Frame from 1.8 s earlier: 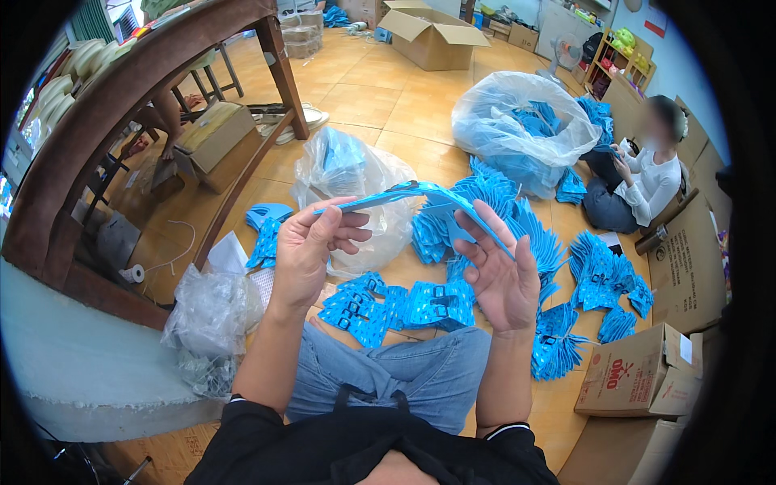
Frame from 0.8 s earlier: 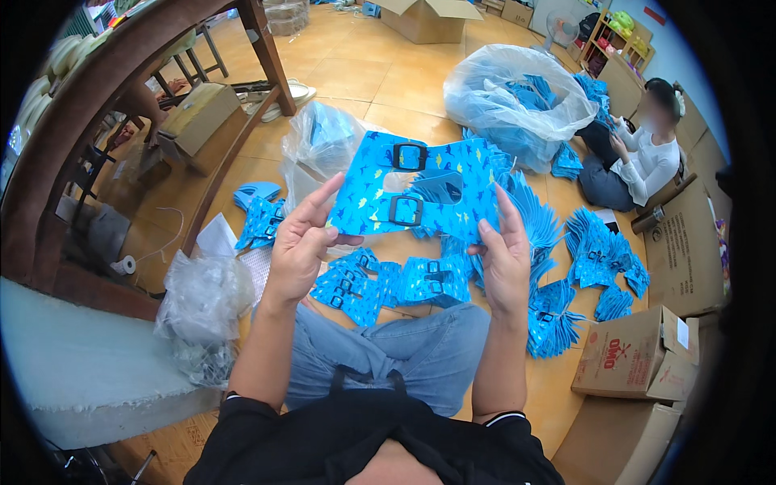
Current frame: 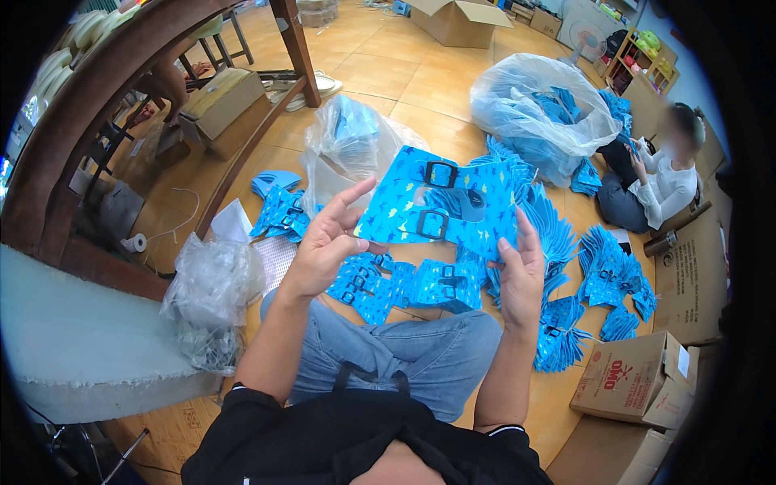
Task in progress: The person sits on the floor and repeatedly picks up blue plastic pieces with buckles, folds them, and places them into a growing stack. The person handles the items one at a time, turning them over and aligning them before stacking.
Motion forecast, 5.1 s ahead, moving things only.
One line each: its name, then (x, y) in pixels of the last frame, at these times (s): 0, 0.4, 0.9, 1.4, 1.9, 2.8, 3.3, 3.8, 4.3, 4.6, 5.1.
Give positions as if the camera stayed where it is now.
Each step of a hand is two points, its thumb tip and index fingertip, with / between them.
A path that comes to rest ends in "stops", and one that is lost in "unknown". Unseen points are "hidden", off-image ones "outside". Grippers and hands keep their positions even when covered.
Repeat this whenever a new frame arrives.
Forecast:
blue patterned sandal upper with two buckles: (439, 204) (471, 243) (443, 258) (468, 276) (523, 261) (470, 276) (449, 286) stops
blue patterned sandal upper with two buckles: (364, 292) (364, 292) (364, 292) (364, 292) (364, 292) (364, 292) (364, 292) (373, 287) (426, 264) (446, 247) (456, 246)
left hand: (364, 239)/(374, 182) (391, 237)/(389, 199) (385, 232)/(407, 232) (398, 239)/(404, 230) (413, 271)/(415, 255) (427, 271)/(426, 265) (359, 294)/(354, 287) (371, 281)/(372, 276) (400, 247)/(408, 214) (393, 233)/(397, 214) (390, 229)/(393, 216)
right hand: (501, 241)/(512, 209) (480, 242)/(512, 208) (442, 242)/(438, 245) (463, 240)/(443, 249) (491, 251)/(497, 236) (481, 261)/(486, 260) (477, 279)/(486, 269) (477, 301)/(482, 290) (438, 264)/(437, 260) (478, 258)/(477, 250) (488, 251)/(493, 244)

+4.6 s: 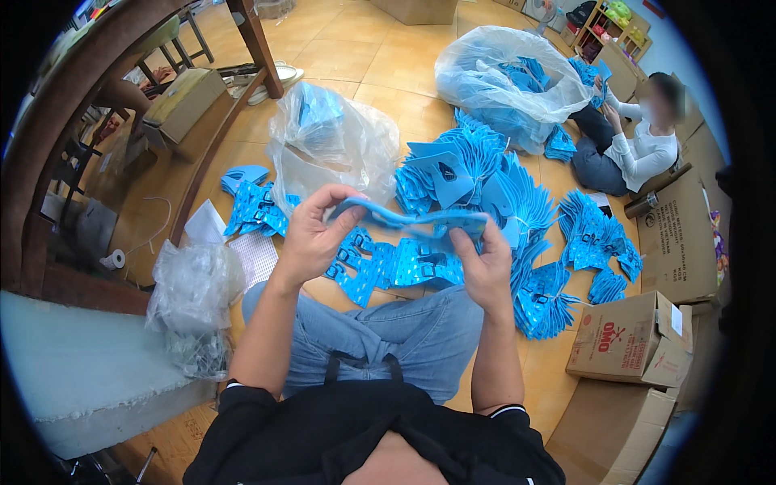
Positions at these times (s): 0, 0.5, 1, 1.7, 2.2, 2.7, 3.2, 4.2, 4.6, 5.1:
blue patterned sandal upper with two buckles: (410, 222) (417, 217) (430, 221) (421, 184) (422, 202) (420, 211) (484, 263) (472, 253) stops
left hand: (363, 214)/(365, 194) (359, 210)/(360, 196) (357, 203)/(365, 182) (319, 195)/(354, 181) (343, 212)/(347, 178) (339, 236)/(353, 190) (380, 238)/(391, 243) (387, 265)/(381, 246) (385, 263)/(379, 252) (376, 251)/(373, 243)
right hand: (455, 231)/(453, 223) (463, 223)/(468, 216) (484, 211)/(483, 188) (495, 217)/(465, 198) (487, 223)/(484, 200) (484, 229)/(481, 205) (463, 256)/(457, 257) (497, 245)/(499, 238) (575, 192)/(568, 189) (589, 160)/(586, 158)

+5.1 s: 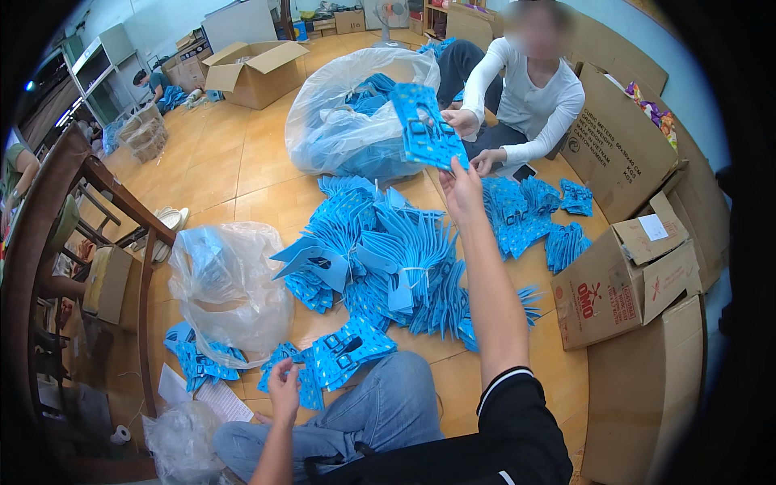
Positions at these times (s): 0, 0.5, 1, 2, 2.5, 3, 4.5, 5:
pair of blue patterned sandal uppers with buckles: (428, 126) (310, 287) (302, 308) (290, 292) (287, 282) (345, 281) (383, 303) (385, 307)
left hand: (296, 366)/(293, 358) (338, 294)/(337, 269) (340, 306)/(333, 279) (320, 328)/(319, 301) (318, 307)/(315, 283) (385, 382)/(383, 360) (366, 244)/(358, 267) (382, 257)/(388, 245)
right hand: (453, 156)/(450, 154) (403, 267)/(401, 238) (422, 329)/(438, 257) (441, 280)/(353, 245) (415, 276)/(393, 244) (392, 267)/(384, 270) (396, 251)/(377, 261) (390, 248)/(376, 257)

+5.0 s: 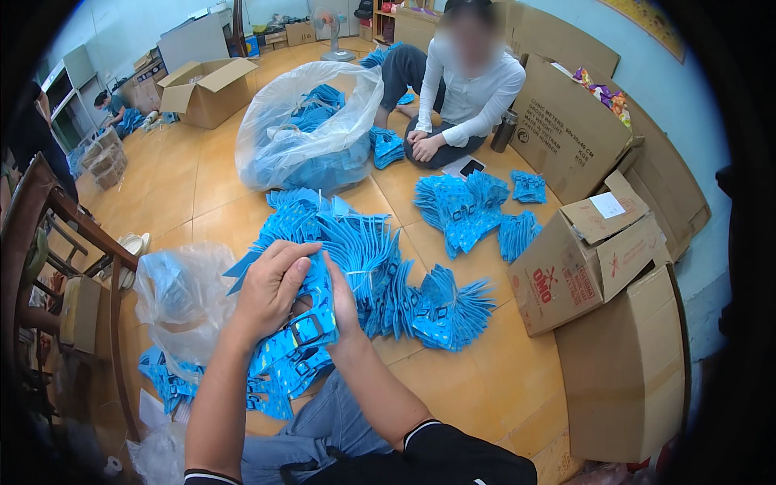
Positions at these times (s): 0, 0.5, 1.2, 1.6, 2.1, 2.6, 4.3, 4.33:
pair of blue patterned sandal uppers with buckles: (310, 309) (303, 317) (318, 316) (322, 277) (326, 277) (329, 269) (327, 289) (325, 290)
left hand: (307, 263)/(314, 251) (266, 227)/(309, 223) (297, 257)/(307, 243) (318, 335)/(328, 329) (274, 274)/(289, 253) (273, 281)/(271, 227) (283, 277)/(278, 258) (271, 274)/(265, 256)
right hand: (324, 254)/(310, 264) (352, 241)/(322, 254) (371, 238)/(351, 265) (409, 253)/(377, 255) (394, 257)/(367, 243) (395, 268)/(384, 249) (360, 295)/(335, 287) (363, 294)/(338, 287)

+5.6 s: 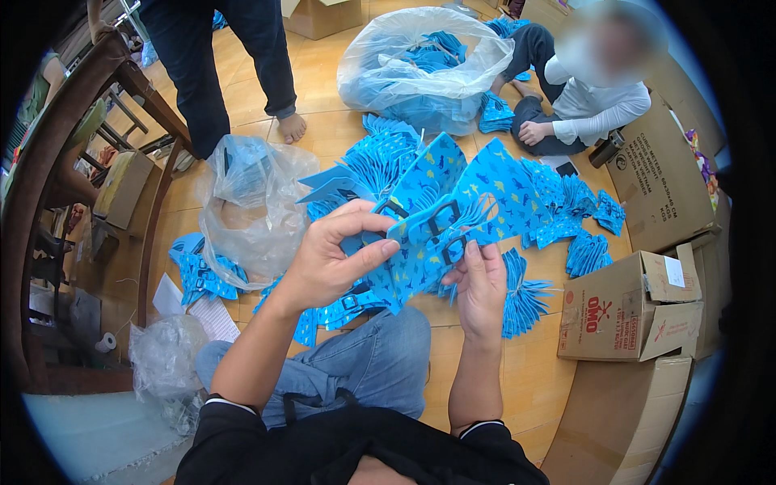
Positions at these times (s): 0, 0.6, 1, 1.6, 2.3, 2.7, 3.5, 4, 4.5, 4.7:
pair of blue patterned sandal uppers with buckles: (446, 224) (451, 222) (443, 218) (446, 212) (431, 207) (433, 206) (397, 191) (422, 206) (435, 215) (429, 213)
left hand: (392, 250)/(398, 231) (377, 234)/(382, 223) (375, 233)/(378, 210) (390, 223)/(391, 198) (391, 211)/(388, 183) (388, 218)/(385, 187) (370, 208)/(371, 172) (404, 245)/(394, 199) (404, 259)/(402, 211) (405, 263)/(399, 205)
right hand: (475, 241)/(461, 234) (471, 252)/(461, 237) (466, 246)/(454, 237) (471, 245)/(467, 216) (461, 255)/(470, 220) (443, 277)/(463, 225) (470, 207)/(471, 194) (419, 270)/(432, 228) (422, 279)/(437, 237) (429, 274)/(436, 238)

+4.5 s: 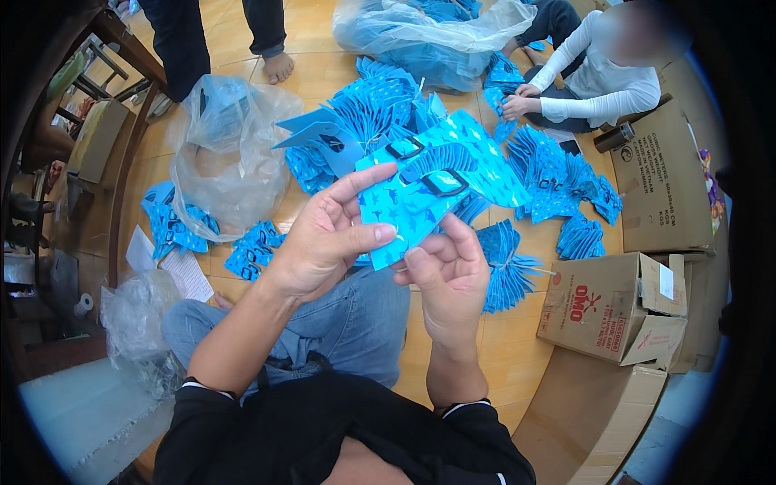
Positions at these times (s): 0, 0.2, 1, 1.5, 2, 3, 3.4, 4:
pair of blue patterned sandal uppers with buckles: (434, 179) (428, 177) (434, 178) (447, 214) (446, 187) (510, 175) (517, 167) (507, 148)
left hand: (391, 232)/(394, 169) (393, 237)/(391, 162) (400, 260)/(399, 176) (386, 241)/(380, 168) (384, 193)/(370, 149) (427, 246)/(436, 222) (475, 225)/(474, 183) (480, 208)/(479, 187)
right hand: (411, 257)/(433, 206) (420, 252)/(432, 206) (449, 245)/(442, 224) (471, 237)/(463, 220) (481, 217)/(469, 211) (507, 207)/(495, 196) (520, 199)/(508, 188) (517, 189)/(500, 180)

